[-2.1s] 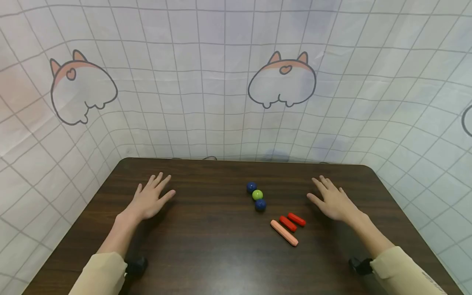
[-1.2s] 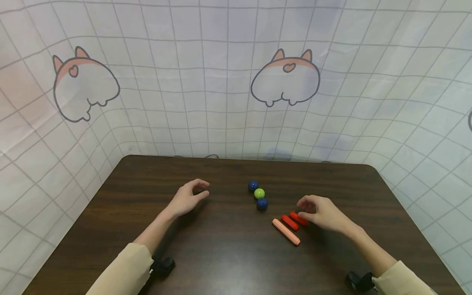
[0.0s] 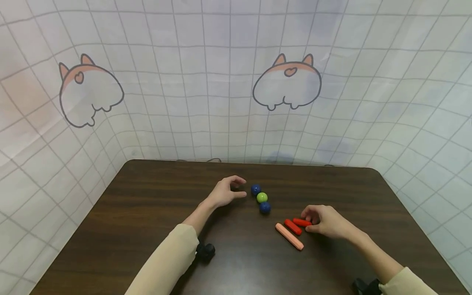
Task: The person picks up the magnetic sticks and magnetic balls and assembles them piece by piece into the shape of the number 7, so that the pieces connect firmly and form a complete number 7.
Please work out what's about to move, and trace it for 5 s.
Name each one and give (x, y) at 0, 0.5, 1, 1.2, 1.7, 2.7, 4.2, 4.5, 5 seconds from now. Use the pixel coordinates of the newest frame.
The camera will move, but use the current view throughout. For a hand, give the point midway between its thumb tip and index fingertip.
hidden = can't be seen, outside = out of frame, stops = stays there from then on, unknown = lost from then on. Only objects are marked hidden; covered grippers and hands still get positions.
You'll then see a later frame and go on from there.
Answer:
short red magnetic stick: (302, 223) (300, 217) (299, 213) (297, 212) (295, 210) (283, 205) (260, 210) (258, 211) (254, 214)
dark blue magnetic ball: (256, 190) (256, 190) (256, 190) (256, 190) (256, 190) (243, 193) (232, 210) (231, 212) (231, 215)
left hand: (245, 186) (247, 185) (251, 184) (253, 184) (255, 185) (244, 191) (234, 207) (233, 209) (233, 213)
right hand: (300, 221) (299, 217) (299, 212) (297, 211) (295, 210) (284, 204) (262, 209) (260, 209) (257, 211)

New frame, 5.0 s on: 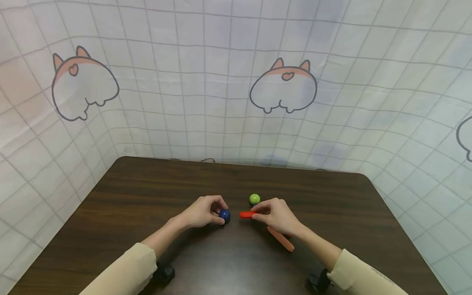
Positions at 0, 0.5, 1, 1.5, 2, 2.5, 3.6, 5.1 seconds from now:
right hand: (251, 212) (245, 216) (243, 215) (251, 210) (260, 204) (256, 202) (258, 201) (259, 206)

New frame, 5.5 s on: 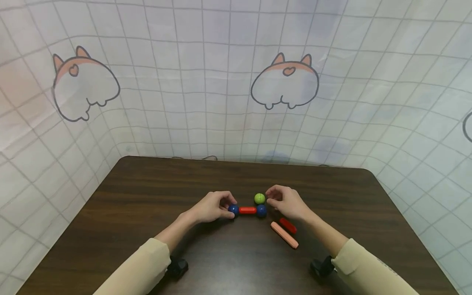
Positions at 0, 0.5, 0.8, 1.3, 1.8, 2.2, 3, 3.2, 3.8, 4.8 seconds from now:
short red magnetic stick: (288, 225) (288, 225) (288, 225) (288, 223) (287, 222) (285, 216) (257, 220) (254, 222) (244, 229) (228, 244)
right hand: (266, 197) (275, 203) (280, 215) (283, 221) (283, 220) (280, 214) (254, 218) (251, 219) (242, 225) (227, 241)

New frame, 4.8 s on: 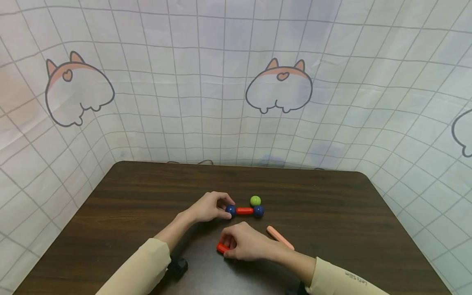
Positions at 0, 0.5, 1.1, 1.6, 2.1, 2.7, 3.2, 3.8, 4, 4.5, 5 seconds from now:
long peach magnetic stick: (280, 238) (280, 238) (280, 238) (280, 238) (280, 238) (280, 238) (279, 239) (278, 237) (277, 236) (275, 236) (270, 236)
right hand: (223, 245) (221, 249) (226, 249) (236, 245) (253, 237) (272, 231) (274, 231) (275, 236) (276, 235) (271, 232) (266, 230)

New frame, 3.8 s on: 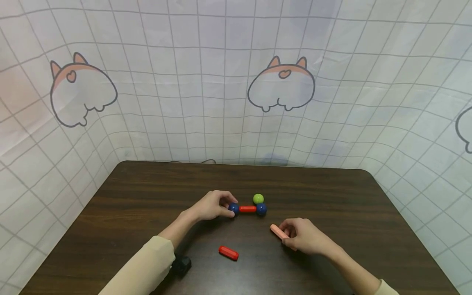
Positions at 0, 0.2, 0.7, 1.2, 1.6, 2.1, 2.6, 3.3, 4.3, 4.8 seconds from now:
long peach magnetic stick: (282, 234) (282, 233) (280, 234) (274, 234) (268, 232) (262, 227) (261, 225) (258, 226) stops
left hand: (235, 207) (235, 207) (235, 207) (235, 207) (235, 206) (235, 206) (236, 206) (236, 206) (233, 232) (234, 250)
right hand: (278, 234) (279, 233) (274, 230) (270, 228) (266, 226) (259, 222) (257, 221) stops

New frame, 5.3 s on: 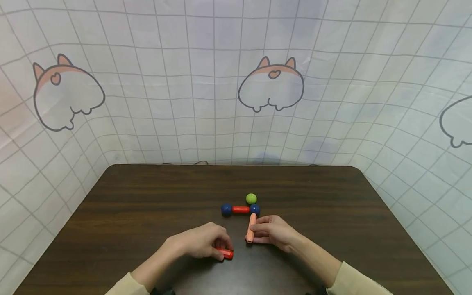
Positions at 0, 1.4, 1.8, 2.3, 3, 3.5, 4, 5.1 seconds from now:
short red magnetic stick: (225, 253) (241, 252) (244, 252) (244, 252) (234, 253) stops
left hand: (228, 250) (244, 246) (246, 245) (246, 245) (239, 250) (240, 250) (235, 245) (237, 254)

